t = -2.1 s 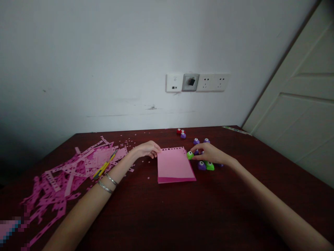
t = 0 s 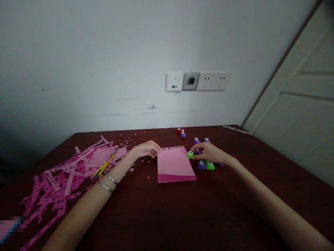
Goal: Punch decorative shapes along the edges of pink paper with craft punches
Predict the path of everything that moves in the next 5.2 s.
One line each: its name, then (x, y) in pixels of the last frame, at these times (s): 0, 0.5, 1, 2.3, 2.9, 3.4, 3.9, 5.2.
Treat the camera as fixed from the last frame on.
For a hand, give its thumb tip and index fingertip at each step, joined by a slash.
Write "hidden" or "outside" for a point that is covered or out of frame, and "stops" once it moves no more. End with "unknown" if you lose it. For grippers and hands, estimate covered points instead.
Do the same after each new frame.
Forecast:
light pink paper sheet: (174, 161) (174, 161) (175, 161) (175, 168) stops
left hand: (162, 153)/(162, 152) (162, 152)/(162, 152) (162, 152)/(162, 151) (167, 157)/(162, 156) (178, 150)/(173, 156) (192, 160)/(184, 163) (188, 161)/(184, 162) (175, 171)/(170, 163)
right hand: (193, 157)/(191, 155) (193, 157)/(190, 155) (193, 157)/(190, 155) (189, 162)/(186, 159) (187, 153)/(197, 159) (184, 159)/(195, 166) (183, 160)/(194, 166) (191, 158)/(191, 155)

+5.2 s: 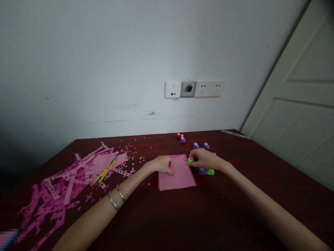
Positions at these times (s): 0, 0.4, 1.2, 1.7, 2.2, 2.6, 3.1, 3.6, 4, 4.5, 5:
green craft punch: (190, 162) (212, 145) (218, 152) stops
purple craft punch: (183, 140) (183, 140) (183, 140) (183, 139) (183, 139) (182, 138) (181, 152) (180, 158) (187, 161) (195, 162) (194, 162)
left hand: (175, 177)/(171, 169) (175, 177)/(171, 168) (182, 151)/(178, 151) (184, 143)/(182, 141) (184, 143)/(182, 140) (184, 142)/(181, 140) (181, 157)/(179, 152) (180, 162)/(178, 158) (177, 164)/(177, 160) (161, 163)/(160, 161) (161, 163)/(158, 161)
right hand: (191, 163)/(191, 160) (212, 146)/(213, 145) (212, 146)/(212, 145) (207, 147)/(206, 148) (206, 147)/(206, 149) (206, 147)/(206, 149) (193, 155)/(191, 154) (184, 165)/(180, 159) (188, 167)/(186, 162) (196, 166)/(194, 161) (196, 166)/(194, 163)

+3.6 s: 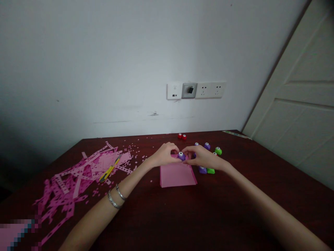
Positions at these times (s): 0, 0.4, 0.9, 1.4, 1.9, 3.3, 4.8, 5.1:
light pink paper sheet: (177, 172) (177, 172) (177, 171) (177, 170) (176, 168) (176, 163) (176, 170) (177, 171)
purple craft punch: (181, 156) (188, 159) (196, 161) (195, 161) (196, 160) (194, 161) (189, 166) (189, 166)
left hand: (182, 160)/(180, 156) (178, 162)/(178, 158) (163, 161)/(162, 160) (163, 161)/(161, 160) (162, 157)/(161, 158) (163, 156)/(162, 156) (165, 160)/(164, 161) (166, 163)/(162, 159)
right hand: (185, 163)/(181, 157) (189, 165)/(187, 160) (197, 164)/(195, 160) (197, 165)/(195, 161) (197, 164)/(195, 160) (195, 164)/(193, 160) (190, 169)/(188, 166) (190, 169)/(189, 166)

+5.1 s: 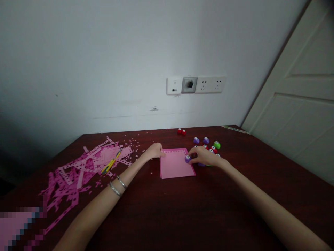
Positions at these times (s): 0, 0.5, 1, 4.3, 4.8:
left hand: (166, 156)/(161, 153) (179, 149)/(174, 155) (192, 158)/(185, 162) (181, 133)/(178, 132) (181, 133)/(178, 132)
right hand: (189, 162)/(187, 159) (189, 152)/(197, 155) (185, 159)/(195, 162) (209, 140)/(212, 142) (208, 141)/(211, 142)

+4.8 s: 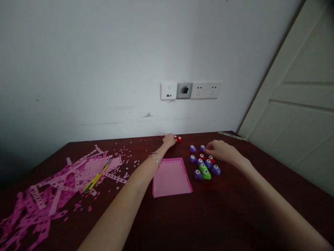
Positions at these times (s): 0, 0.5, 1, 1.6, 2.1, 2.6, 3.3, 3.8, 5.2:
light pink paper sheet: (171, 178) (171, 178) (171, 178) (171, 178) (171, 177) (172, 177) (169, 169) (170, 167) (171, 175)
red craft punch: (175, 138) (172, 134) (174, 160) (179, 165) (189, 162) (189, 164) (189, 164) (188, 164) (183, 171)
left hand: (176, 141)/(174, 139) (173, 137)/(171, 137) (175, 163)/(173, 161) (179, 170)/(180, 166) (160, 165)/(159, 163) (159, 167)/(158, 165) (157, 156)/(158, 155) (158, 157)/(158, 156) (160, 162)/(161, 161)
right hand: (205, 151)/(208, 152) (203, 150)/(205, 152) (189, 160)/(187, 158) (184, 168)/(181, 164) (192, 164)/(192, 161) (192, 165)/(192, 163) (192, 166)/(191, 162) (191, 166)/(190, 161) (186, 174)/(185, 170)

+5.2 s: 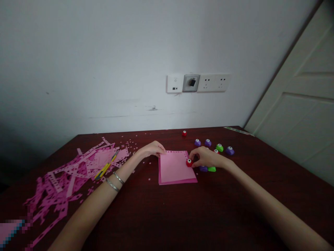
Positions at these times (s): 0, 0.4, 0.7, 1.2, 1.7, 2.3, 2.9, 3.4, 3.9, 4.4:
left hand: (166, 154)/(166, 153) (168, 157)/(163, 154) (168, 157)/(163, 152) (168, 157)/(164, 158) (183, 152)/(177, 161) (195, 168)/(186, 170) (195, 168)/(186, 170) (195, 166)/(185, 170) (195, 167)/(185, 170) (190, 162)/(183, 168)
right hand: (191, 166)/(190, 162) (191, 167)/(189, 163) (191, 169)/(189, 164) (192, 171)/(190, 166) (187, 164)/(200, 173) (187, 168)/(196, 173) (191, 167)/(194, 170) (190, 167)/(193, 170) (192, 168)/(197, 173) (188, 166)/(200, 172)

